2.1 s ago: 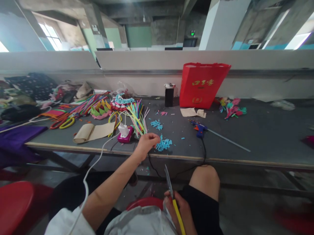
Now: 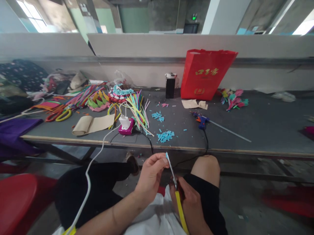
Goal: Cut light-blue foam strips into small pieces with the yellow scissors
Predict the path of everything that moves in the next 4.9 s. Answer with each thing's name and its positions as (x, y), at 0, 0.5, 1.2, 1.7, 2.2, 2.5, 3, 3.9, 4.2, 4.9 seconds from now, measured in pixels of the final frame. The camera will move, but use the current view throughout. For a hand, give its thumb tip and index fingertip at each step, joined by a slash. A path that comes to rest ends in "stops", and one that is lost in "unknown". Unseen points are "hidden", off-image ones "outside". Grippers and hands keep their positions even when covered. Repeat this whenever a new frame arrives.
scissors with yellow and red handles: (177, 190) (178, 191) (185, 186) (187, 185) (185, 185) (182, 186) (175, 191) stops
small light-blue foam piece: (167, 155) (167, 157) (171, 171) (169, 169) (167, 167) (166, 166) (164, 158) stops
left hand: (169, 161)/(167, 163) (169, 162)/(167, 164) (166, 172)/(170, 176) (171, 181)/(172, 185) (172, 186)/(170, 187) (167, 170)/(165, 174) (165, 161)/(164, 164) stops
right hand: (173, 188)/(170, 183) (174, 188)/(171, 186) (175, 181)/(173, 183) (177, 180)/(174, 181) (174, 181)/(172, 185) (172, 185)/(172, 179) (172, 189)/(171, 183) (171, 189)/(169, 191) (170, 188)/(169, 186) (169, 189)/(168, 189)

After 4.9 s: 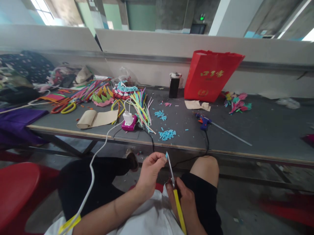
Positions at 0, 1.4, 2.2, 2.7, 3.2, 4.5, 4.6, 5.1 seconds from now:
scissors with yellow and red handles: (175, 188) (184, 182) (182, 180) (172, 183) (171, 183) (172, 188) (173, 188) (177, 209)
small light-blue foam piece: (166, 156) hidden (170, 173) (163, 156) (163, 156) (159, 161) (158, 161) (153, 179)
left hand: (167, 158)/(165, 162) (167, 176)/(169, 180) (169, 175)/(168, 178) (163, 158)/(163, 163) (164, 159)/(163, 164) (158, 166)/(157, 168) (156, 166)/(155, 167) (148, 182)/(149, 182)
right hand: (169, 185)/(167, 185) (175, 176)/(172, 178) (172, 176)/(170, 178) (171, 182)/(169, 175) (173, 184)/(168, 177) (168, 187)/(167, 185) (168, 187)/(167, 185) (173, 205)/(171, 194)

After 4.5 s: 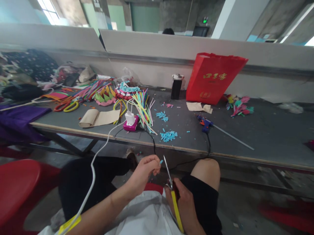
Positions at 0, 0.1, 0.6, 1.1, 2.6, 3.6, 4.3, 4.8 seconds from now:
scissors with yellow and red handles: (172, 189) (173, 190) (178, 211) (183, 217) (185, 192) (176, 186) (176, 184) (170, 184)
small light-blue foam piece: (161, 162) (159, 162) (154, 180) (151, 187) (158, 175) hidden (163, 178) (158, 163)
left hand: (159, 167)/(159, 169) (157, 167)/(156, 168) (149, 182)/(150, 182) (147, 190)/(146, 187) (155, 179)/(153, 182) (165, 183)/(161, 185) (162, 182)/(160, 185) (158, 168)/(157, 170)
right hand: (169, 189)/(167, 187) (169, 189)/(168, 187) (174, 207)/(172, 196) (180, 212)/(175, 204) (174, 189)/(173, 191) (165, 181)/(164, 185) (164, 180)/(164, 183) (160, 183)/(158, 179)

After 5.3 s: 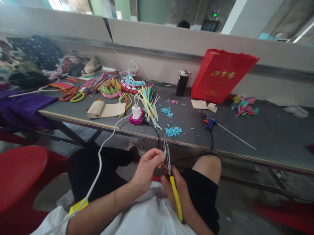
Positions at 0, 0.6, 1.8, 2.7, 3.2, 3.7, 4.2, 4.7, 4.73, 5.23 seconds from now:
scissors with yellow and red handles: (171, 176) (170, 177) (165, 171) (157, 175) (165, 175) (182, 150) (184, 136) (181, 140) (181, 141) (182, 143)
small light-blue foam piece: hidden hidden hidden hidden (168, 120) (175, 121) (175, 116) (177, 121) stops
left hand: (166, 156)/(163, 159) (166, 156)/(163, 159) (170, 136)/(168, 139) (167, 123)/(168, 125) (166, 124)/(165, 126) (174, 126)/(174, 127) (175, 118)/(174, 120) (177, 122)/(175, 124) (178, 122)/(175, 124) (179, 124)/(177, 127)
right hand: (163, 176)/(162, 171) (162, 177)/(162, 171) (158, 170)/(158, 173) (157, 179)/(154, 175) (160, 176)/(160, 177) (174, 148)/(173, 146) (177, 132)/(174, 135) (176, 136)/(175, 138) (176, 136)/(175, 138) (177, 139)/(175, 139)

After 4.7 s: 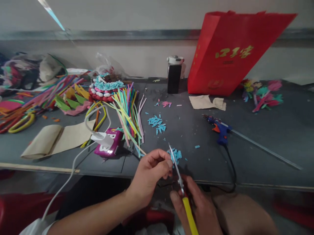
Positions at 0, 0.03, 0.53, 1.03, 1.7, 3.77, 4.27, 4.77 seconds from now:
scissors with yellow and red handles: (184, 195) (184, 195) (188, 201) (187, 200) (186, 201) (204, 192) (189, 173) (191, 172)
left hand: (174, 162)/(170, 164) (174, 163)/(170, 165) (177, 168)/(173, 171) (177, 168)/(173, 172) (178, 170)/(172, 173) (168, 168)/(164, 171) (169, 175)/(172, 181) (172, 178)/(174, 181)
right hand: (174, 191)/(174, 181) (174, 192)/(174, 181) (177, 196)/(173, 184) (176, 196)/(171, 183) (174, 196)/(171, 188) (185, 186)/(180, 183) (175, 171)/(176, 181) (176, 169)/(176, 174)

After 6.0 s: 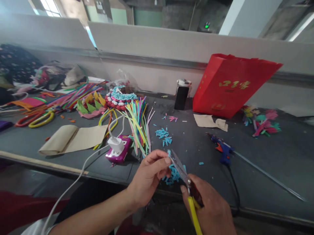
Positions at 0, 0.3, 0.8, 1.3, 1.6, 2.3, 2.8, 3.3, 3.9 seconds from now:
scissors with yellow and red handles: (190, 193) (189, 194) (191, 198) (192, 201) (190, 201) (191, 204) (191, 203) (190, 204) (194, 204)
small light-blue foam piece: (169, 153) (170, 155) (172, 158) (173, 158) (173, 159) stops
left hand: (172, 159)/(169, 161) (171, 160)/(169, 163) (174, 163)/(172, 165) (174, 163)/(172, 166) (174, 165)/(172, 168) (175, 165)/(172, 167) (176, 165)/(173, 168) (176, 167)/(172, 169) (174, 168)/(171, 169)
right hand: (187, 188)/(187, 178) (186, 190)/(185, 180) (188, 194)/(186, 187) (188, 197)/(187, 189) (187, 196)/(186, 188) (184, 200)/(185, 194) (184, 199)/(185, 193) (184, 200)/(183, 195) (184, 200)/(184, 204)

